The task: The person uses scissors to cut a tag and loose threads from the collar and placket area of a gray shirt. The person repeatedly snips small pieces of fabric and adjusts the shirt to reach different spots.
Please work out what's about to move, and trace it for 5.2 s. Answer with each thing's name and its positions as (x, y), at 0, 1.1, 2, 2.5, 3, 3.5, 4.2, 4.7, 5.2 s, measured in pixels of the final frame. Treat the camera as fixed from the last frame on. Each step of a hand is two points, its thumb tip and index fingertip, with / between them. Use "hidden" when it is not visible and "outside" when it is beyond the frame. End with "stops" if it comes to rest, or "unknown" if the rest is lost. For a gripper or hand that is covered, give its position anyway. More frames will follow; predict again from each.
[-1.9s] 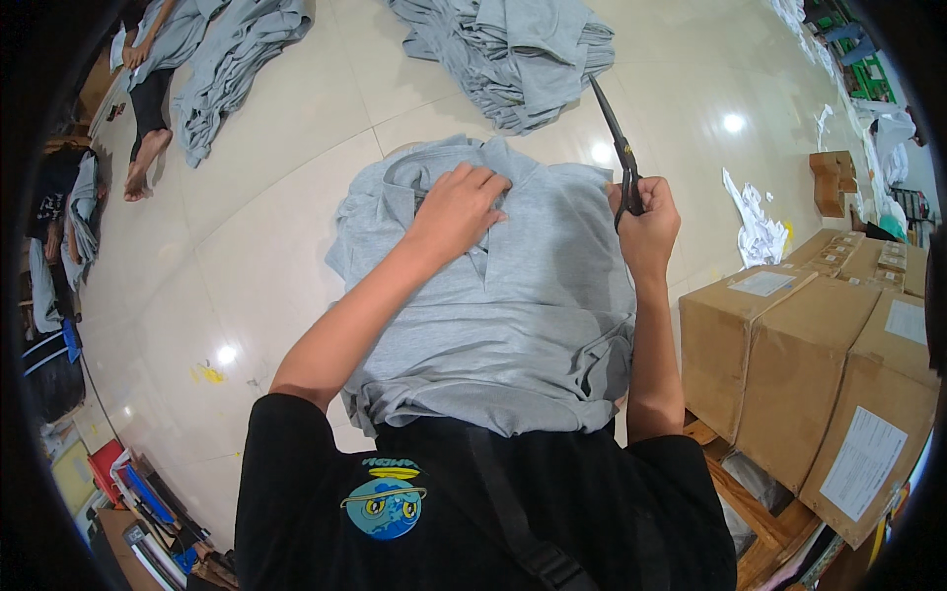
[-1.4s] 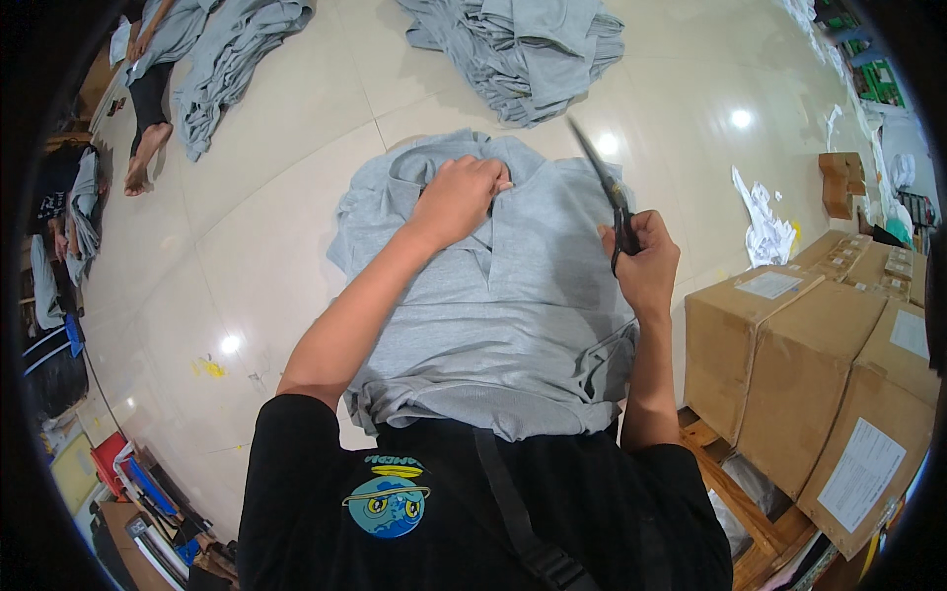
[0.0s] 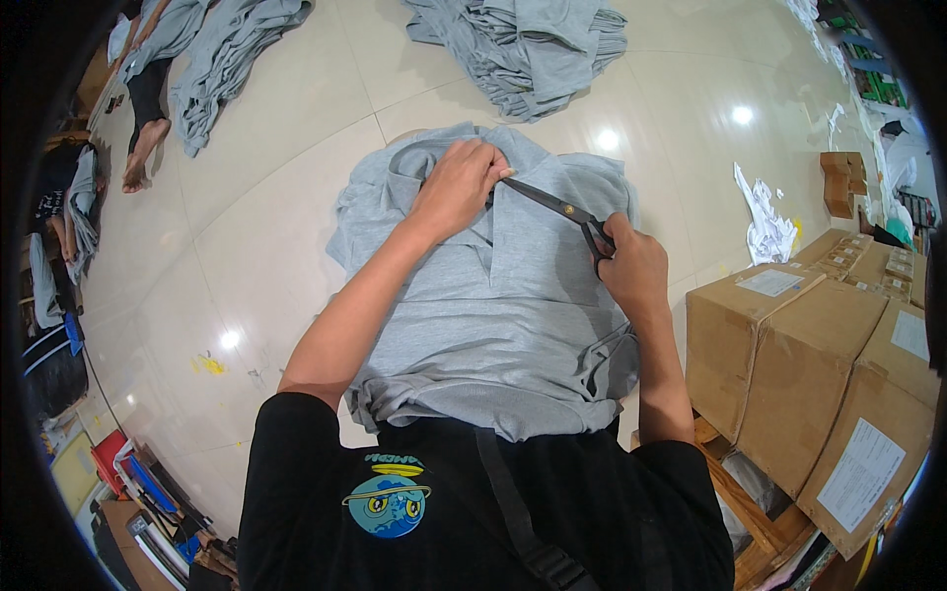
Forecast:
black tailor scissors: (571, 211) (618, 214) (573, 134) (688, 189) (690, 261) (700, 211) (627, 190) (565, 178) (518, 245)
gray polo shirt: (500, 266) (498, 264) (497, 269) (501, 287) (505, 306) (499, 301) (506, 408) (495, 445) (490, 407)
left hand: (508, 169)/(495, 171) (505, 174)/(507, 169) (491, 260)/(490, 244) (503, 286)/(495, 272) (489, 304)/(488, 307) (395, 240)/(384, 202) (529, 355)/(546, 283) (558, 430)/(585, 405) (442, 364)/(432, 354)
right hand: (597, 245)/(611, 236) (625, 257)/(646, 246) (571, 172)/(594, 169) (631, 199)/(656, 209) (635, 266)/(658, 274) (640, 236)/(659, 237) (610, 444)/(628, 418) (537, 222)/(566, 214) (520, 287)/(552, 282)

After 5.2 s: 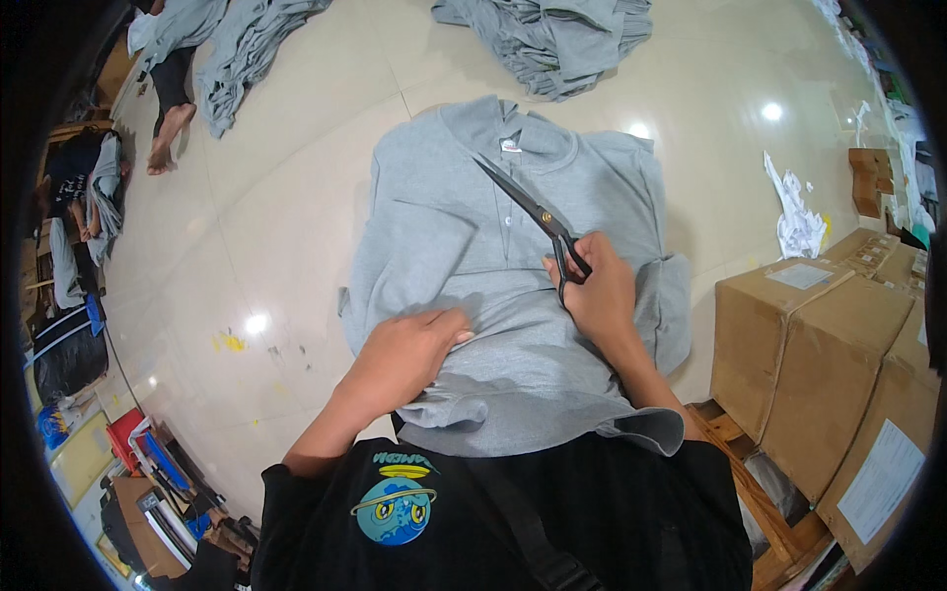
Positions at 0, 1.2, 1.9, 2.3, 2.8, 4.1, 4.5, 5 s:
black tailor scissors: (545, 220) (643, 200) (615, 259) (609, 254) (604, 251) (597, 257) (586, 252) (651, 223)
left hand: (462, 338)/(452, 328) (507, 251)/(494, 251) (509, 247)/(503, 245) (508, 238)/(501, 246) (509, 229)/(501, 244) (510, 229)/(498, 238) (507, 225)/(501, 225) (218, 285)/(223, 295)
right hand: (546, 263)/(579, 258) (624, 252)/(650, 255) (655, 272)/(665, 272) (653, 262)/(659, 261) (642, 258)/(651, 260) (636, 274)/(648, 267) (636, 270)/(637, 260) (661, 259)/(678, 248)

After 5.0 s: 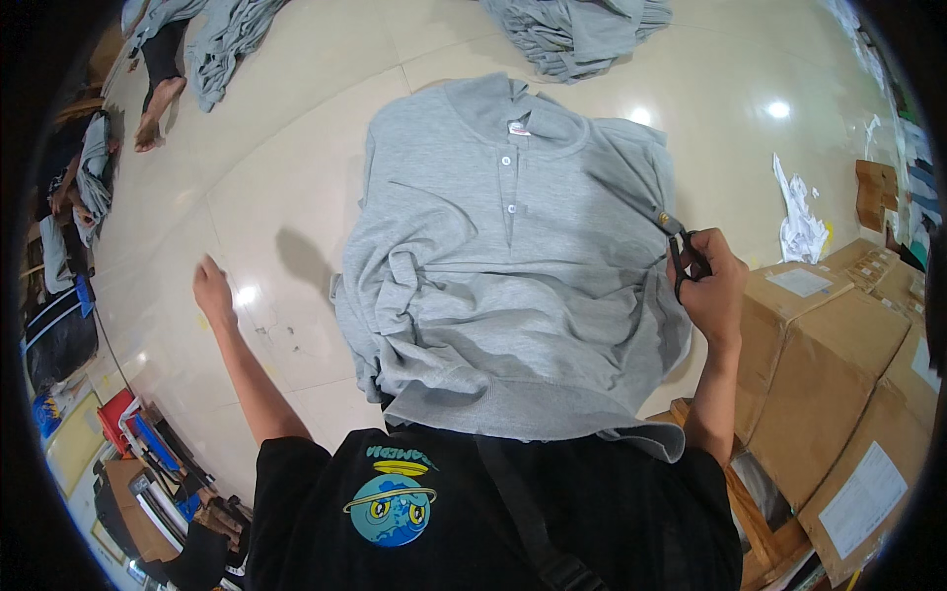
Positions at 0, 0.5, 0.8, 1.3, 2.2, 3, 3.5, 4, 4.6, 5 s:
black tailor scissors: (664, 222) (586, 173) (576, 227) (579, 227) (616, 139) (626, 160) (612, 127) (556, 136) (582, 143) (581, 144)
gray polo shirt: (518, 374) (516, 367) (515, 365) (514, 354) stops
left hand: (210, 257)/(215, 266) (514, 258)/(511, 240) (493, 304)/(483, 293) (495, 278)/(511, 271) (337, 179)/(328, 181) (513, 187)/(503, 184) (522, 212)/(532, 190) (516, 213)/(528, 192) (521, 189)/(516, 181) (519, 212)/(515, 204)
right hand: (670, 259)/(689, 251) (567, 226)/(591, 224) (568, 283)/(593, 283) (570, 282)/(591, 280) (590, 196)/(614, 199) (595, 211)/(618, 215) (582, 180)/(602, 183) (555, 186)/(581, 181) (573, 194)/(597, 190) (572, 192)/(598, 189)

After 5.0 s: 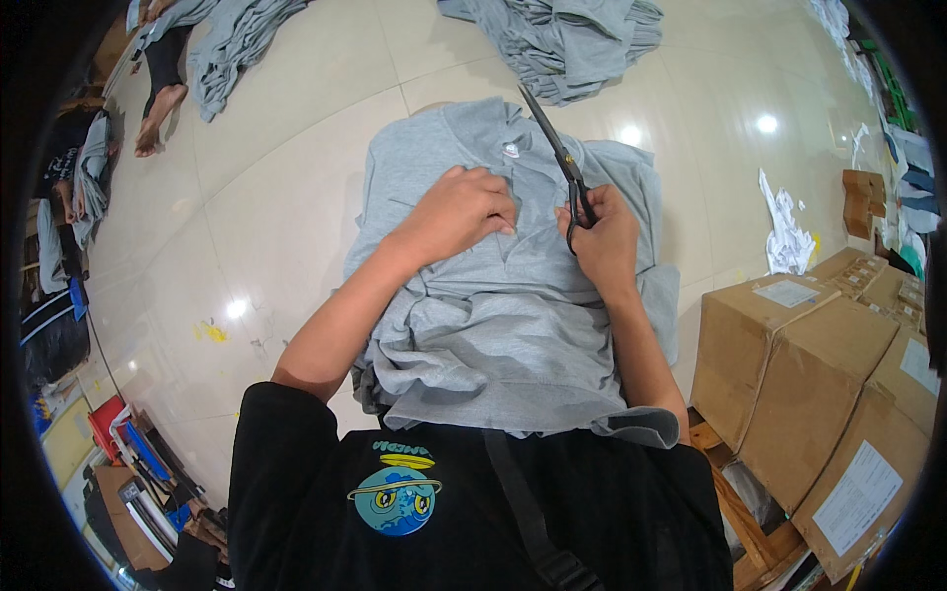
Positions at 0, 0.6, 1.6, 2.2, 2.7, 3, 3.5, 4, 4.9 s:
black tailor scissors: (567, 164) (571, 184) (581, 258) (586, 257) (603, 251) (606, 248) (578, 219) (574, 212) (600, 217)
left hand: (507, 232)/(503, 224) (509, 217)/(500, 211) (509, 219)/(500, 216) (498, 181)/(492, 176) (503, 197)/(512, 182) (509, 178)/(506, 171) (509, 164)/(499, 165) (513, 163)/(500, 164) (493, 185)/(483, 178)
right hand: (558, 212)/(583, 207) (572, 235)/(603, 233) (619, 295)/(629, 282) (620, 297)/(633, 283) (629, 295)/(648, 283) (628, 291)/(648, 279) (612, 259)/(625, 246) (611, 248)/(623, 239) (625, 261)/(640, 247)

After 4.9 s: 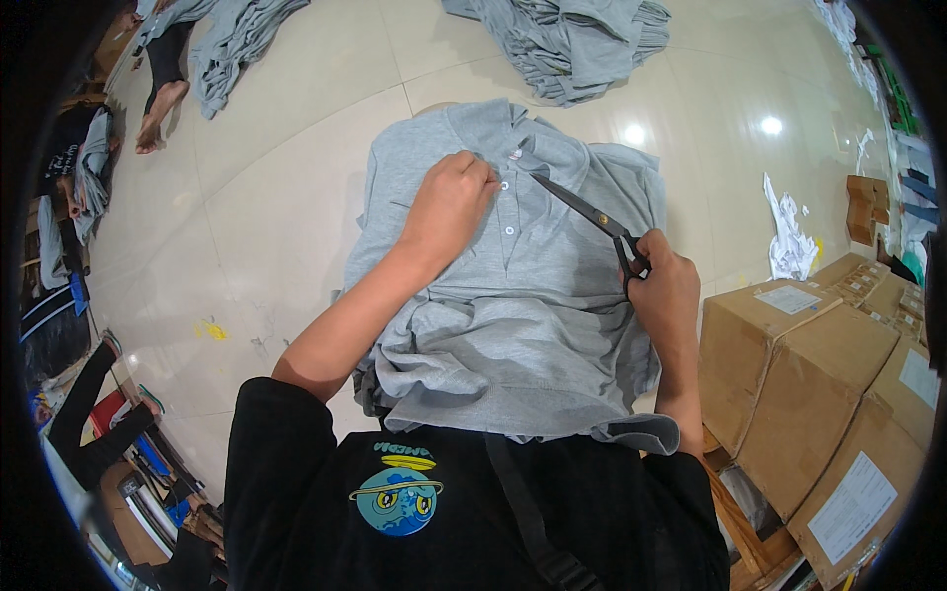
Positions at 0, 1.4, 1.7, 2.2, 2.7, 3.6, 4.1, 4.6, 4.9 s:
black tailor scissors: (604, 222) (570, 200) (566, 198) (644, 182) (544, 138) (682, 199) (635, 253) (545, 213) (563, 217)
left hand: (497, 188)/(486, 181) (496, 155)/(481, 158) (493, 150)/(480, 156) (236, 275)/(224, 271) (505, 191)/(512, 159) (514, 277)/(509, 252) (499, 279)/(494, 286) (495, 283)/(491, 289) (494, 288)/(489, 286)
right hand: (628, 267)/(643, 253) (604, 231)/(617, 230) (601, 230)/(614, 228) (631, 227)/(655, 235) (534, 185)/(573, 178) (622, 234)/(639, 229) (605, 296)/(632, 292) (537, 269)/(570, 262) (542, 279)/(572, 269)

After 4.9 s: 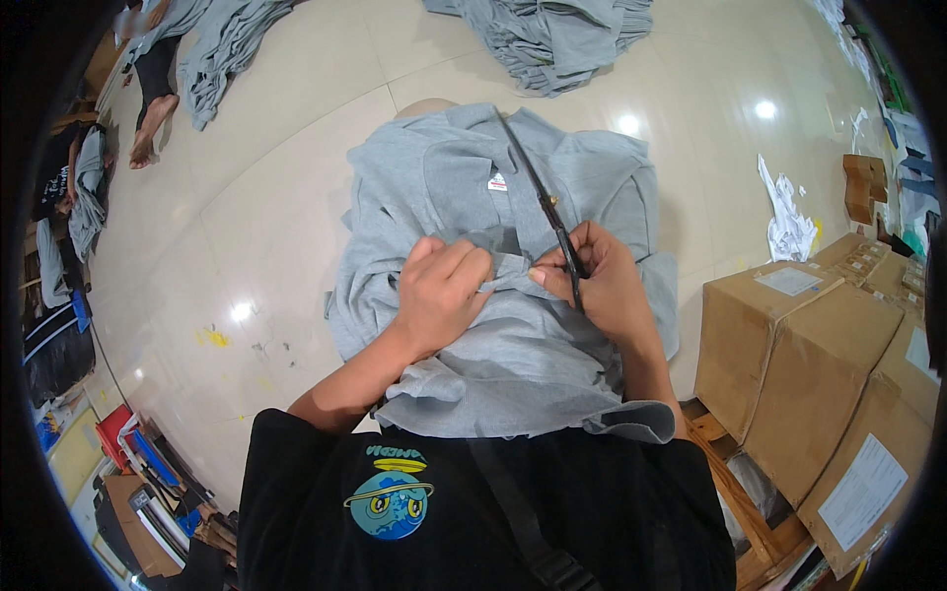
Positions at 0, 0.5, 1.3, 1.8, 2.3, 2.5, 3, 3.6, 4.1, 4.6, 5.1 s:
black tailor scissors: (549, 205) (505, 197) (538, 166) (524, 169) (562, 199) (515, 227) (581, 256) (583, 272) (574, 273) (581, 264) (566, 258)
left hand: (483, 281)/(478, 279) (491, 281)/(482, 278) (503, 282)/(501, 263) (489, 288)/(493, 282) (479, 268)/(476, 263) (476, 269)/(473, 263) (474, 286)/(463, 277) (474, 282)/(462, 275) (471, 279)/(463, 273) stops
right hand: (531, 269)/(562, 258) (508, 258)/(532, 245) (520, 229)/(552, 225) (516, 227)/(550, 222) (549, 251)/(579, 243) (530, 271)/(555, 260) (631, 285)/(639, 265) (642, 286)/(649, 271) (631, 279)/(638, 268) (648, 267)/(645, 251) (636, 249)/(626, 238)

